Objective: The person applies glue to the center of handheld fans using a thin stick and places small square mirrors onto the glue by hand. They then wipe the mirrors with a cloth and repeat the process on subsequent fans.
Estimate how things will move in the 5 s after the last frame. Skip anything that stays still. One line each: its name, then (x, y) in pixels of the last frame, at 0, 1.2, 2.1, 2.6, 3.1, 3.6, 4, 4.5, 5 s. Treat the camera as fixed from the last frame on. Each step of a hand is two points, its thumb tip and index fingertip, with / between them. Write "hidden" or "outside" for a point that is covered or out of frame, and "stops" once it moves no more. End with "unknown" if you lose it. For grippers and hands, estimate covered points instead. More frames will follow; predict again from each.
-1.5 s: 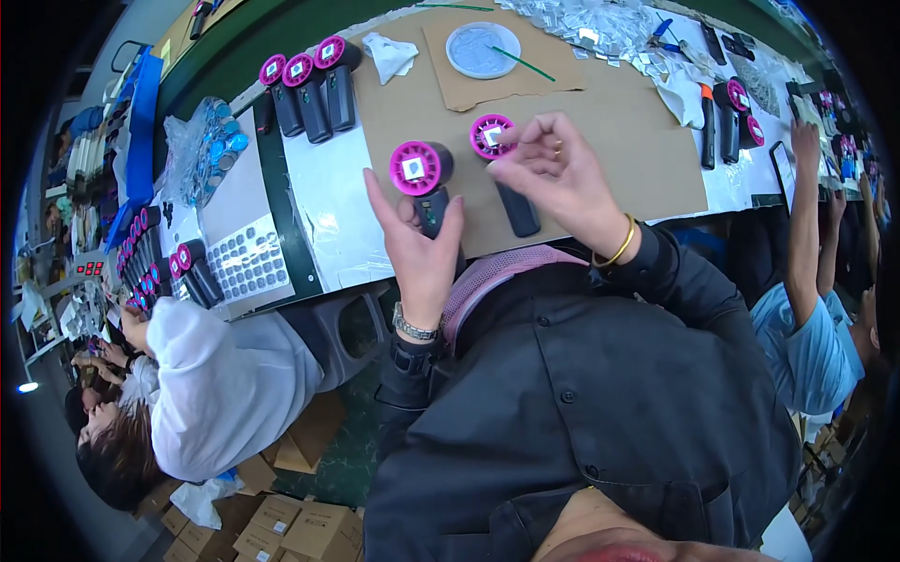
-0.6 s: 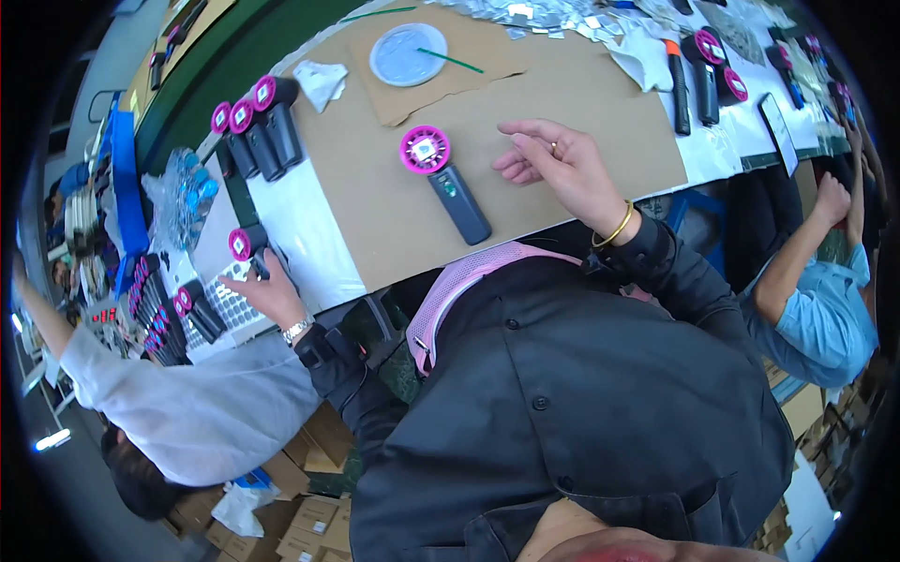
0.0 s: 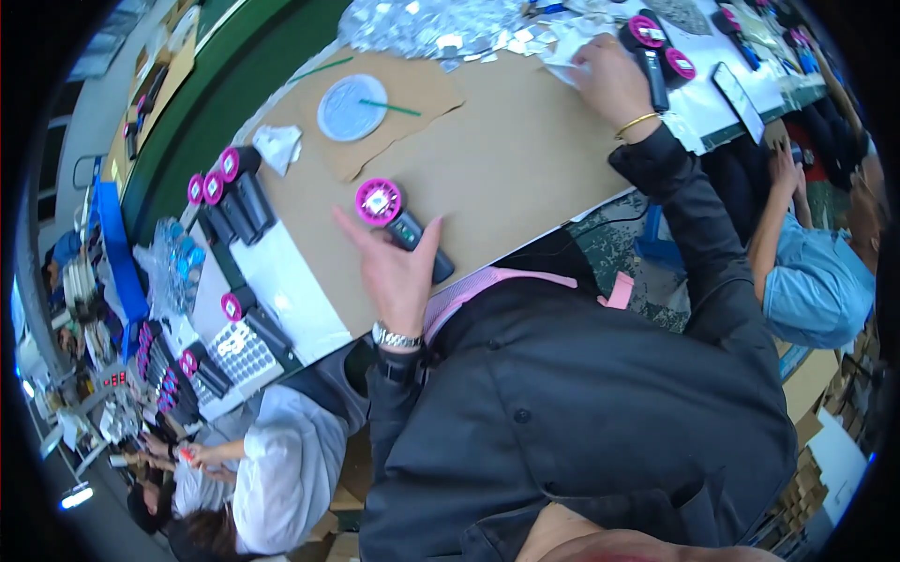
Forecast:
black handheld fan with pink head: (401, 226) (388, 226) (377, 233) (388, 229) (277, 300) (272, 311) stops
white wiping cloth: (568, 70) (419, 226) (411, 199) (405, 247) (453, 180) (421, 197) (505, 150) (563, 93) (543, 39)
black handheld fan with pink head: (676, 67) (676, 67) (676, 67) (676, 67) (676, 67) (676, 67) (676, 67) (676, 67) (666, 48)
left hand: (428, 227)/(333, 213) (433, 241)/(320, 217) (418, 251)/(326, 217) (425, 252)/(335, 218) (296, 301)/(233, 321) (420, 227)/(426, 196) (493, 136)/(498, 131) (564, 66)/(555, 66) (537, 58)/(510, 15)
right hand: (572, 51)/(581, 37) (410, 236)/(408, 219) (449, 212)/(436, 196) (413, 247)/(407, 239) (483, 180)/(470, 173) (434, 208)/(419, 198) (501, 171)/(488, 160) (583, 114)/(581, 126) (632, 88)/(659, 84)

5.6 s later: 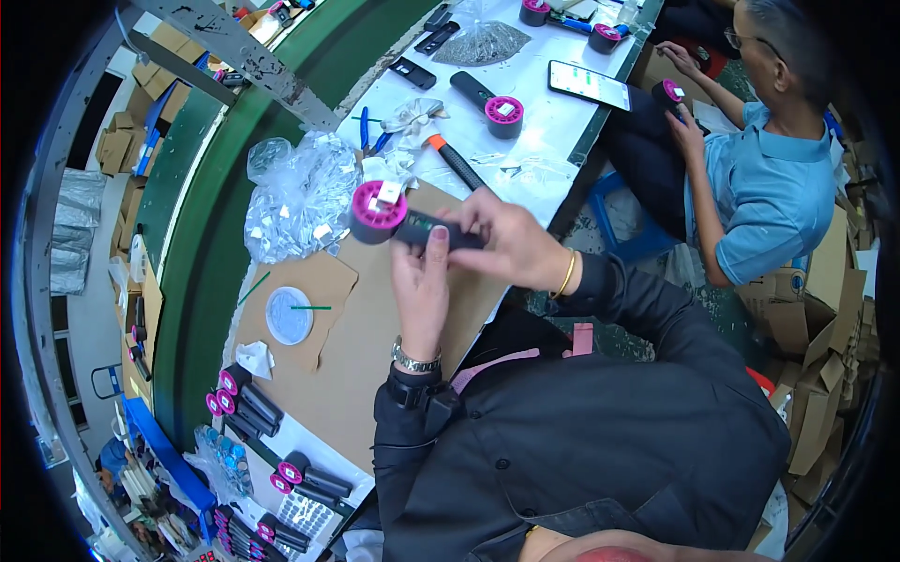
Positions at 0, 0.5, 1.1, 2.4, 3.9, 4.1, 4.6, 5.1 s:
black handheld fan with pink head: (411, 225) (378, 304) (350, 387) (347, 396) stops
black handheld fan with pink head: (488, 103) (481, 98) (415, 322) (352, 403) stops
thin green glue stick: (311, 308) (311, 308) (311, 308) (310, 308) (315, 272) (318, 273) (316, 282) (305, 287)
left hand: (430, 233)/(420, 216) (407, 310)/(377, 305) (373, 391)/(347, 391) (366, 414)/(336, 421) (367, 387)/(338, 378) (368, 385)/(339, 376) (365, 384)/(342, 379) (365, 383)/(354, 380)
right hand: (452, 251)/(467, 217) (475, 113)/(508, 94) (442, 292)/(407, 284) (347, 320)/(322, 310) (322, 266)/(329, 255) (325, 266)/(332, 257) (323, 273)/(333, 269) (313, 279)/(322, 280)

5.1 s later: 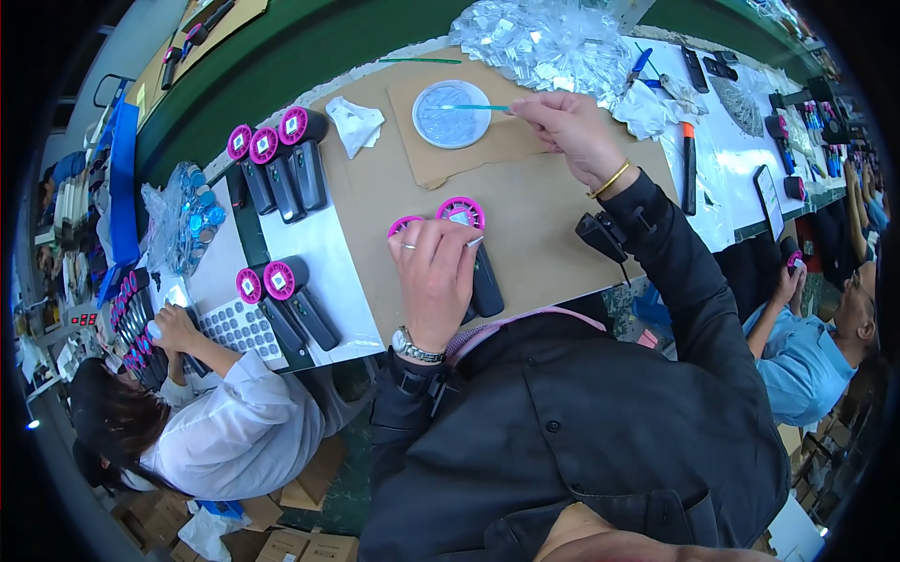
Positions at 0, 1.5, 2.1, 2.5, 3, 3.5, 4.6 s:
thin green glue stick: (481, 107) (466, 96) (507, 87) (524, 193) (492, 227) (490, 226) (504, 214)
left hand: (475, 244)/(473, 233) (470, 244)/(473, 228) (460, 251)/(469, 230) stops
right hand: (512, 108)/(510, 117) (501, 100)/(497, 105) (552, 97)/(541, 101) (576, 205)/(572, 185) (555, 243)/(532, 239) (559, 244)/(530, 240) (553, 221)/(542, 213)

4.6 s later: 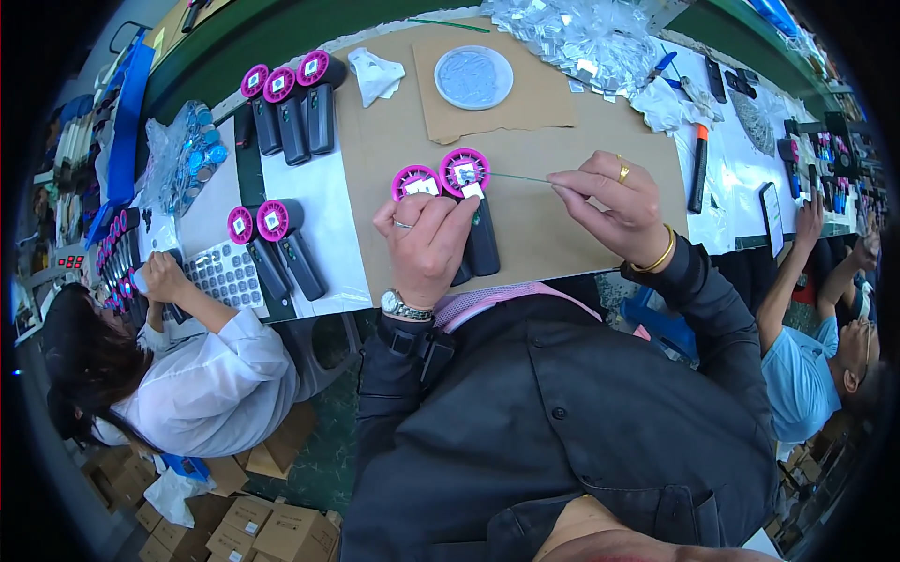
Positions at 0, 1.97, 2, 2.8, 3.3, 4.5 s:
thin green glue stick: (515, 177) (521, 86) (519, 82) (493, 64) (485, 72) (510, 73)
left hand: (465, 216)/(473, 200) (432, 199)/(409, 167) (435, 201)/(413, 170) (432, 215)/(419, 196) (432, 214)/(420, 196) (423, 216)/(431, 196)
right hand: (565, 190)/(556, 178) (568, 98)/(567, 92) (562, 94)/(563, 88) (524, 67)/(528, 65) (514, 73)/(516, 73) (545, 74)/(539, 77)

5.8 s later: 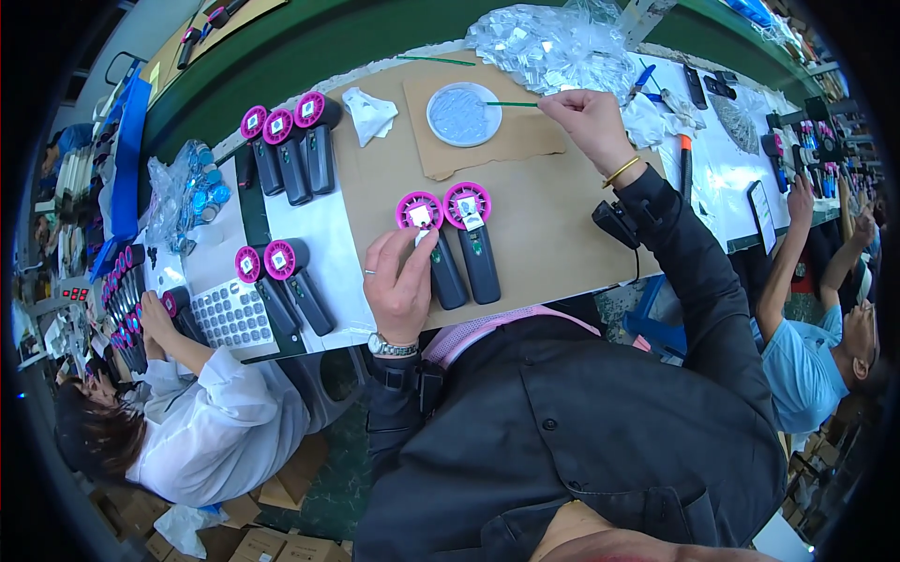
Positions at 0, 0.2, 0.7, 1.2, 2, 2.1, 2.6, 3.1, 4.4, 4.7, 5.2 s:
thin green glue stick: (513, 104) (506, 107) (495, 95) (507, 95) (450, 228) (450, 228) (457, 225) (461, 241) (479, 165) (505, 108) (512, 109)
right hand: (540, 104)/(542, 104) (533, 104)/(535, 106) (535, 99)/(526, 103) (555, 107)/(544, 105) (513, 252)/(484, 242) (518, 258)/(488, 244) (519, 243)/(494, 236) (524, 256)/(503, 245) (531, 185)/(522, 172) (545, 131)/(539, 114) (550, 118)/(549, 110)

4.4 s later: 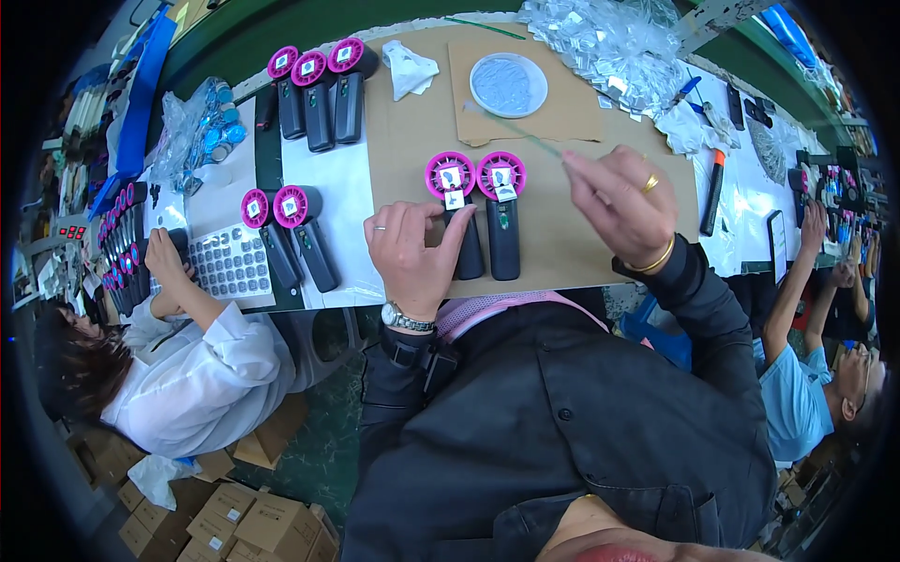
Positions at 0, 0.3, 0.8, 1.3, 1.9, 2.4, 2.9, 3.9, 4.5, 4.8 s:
thin green glue stick: (526, 135) (557, 85) (560, 89) (553, 89) (550, 93) (541, 129) (512, 194) (502, 202) (530, 97) (516, 98)
left hand: (467, 214)/(439, 213) (461, 210)/(438, 211) (441, 198)/(438, 181) (434, 199)/(437, 184) (433, 211)/(441, 194) (430, 214)/(440, 195) (430, 221)/(443, 198) (438, 211)/(442, 199) (433, 214)/(441, 200) (430, 215)/(437, 201)
right hand: (574, 166)/(571, 150) (593, 115)/(591, 97) (597, 105)/(596, 97) (583, 94)/(585, 95) (586, 97)/(580, 103) (594, 140)/(581, 137) (554, 204)/(546, 190) (563, 216)/(549, 207) (572, 128)/(566, 110) (552, 131)/(542, 112)

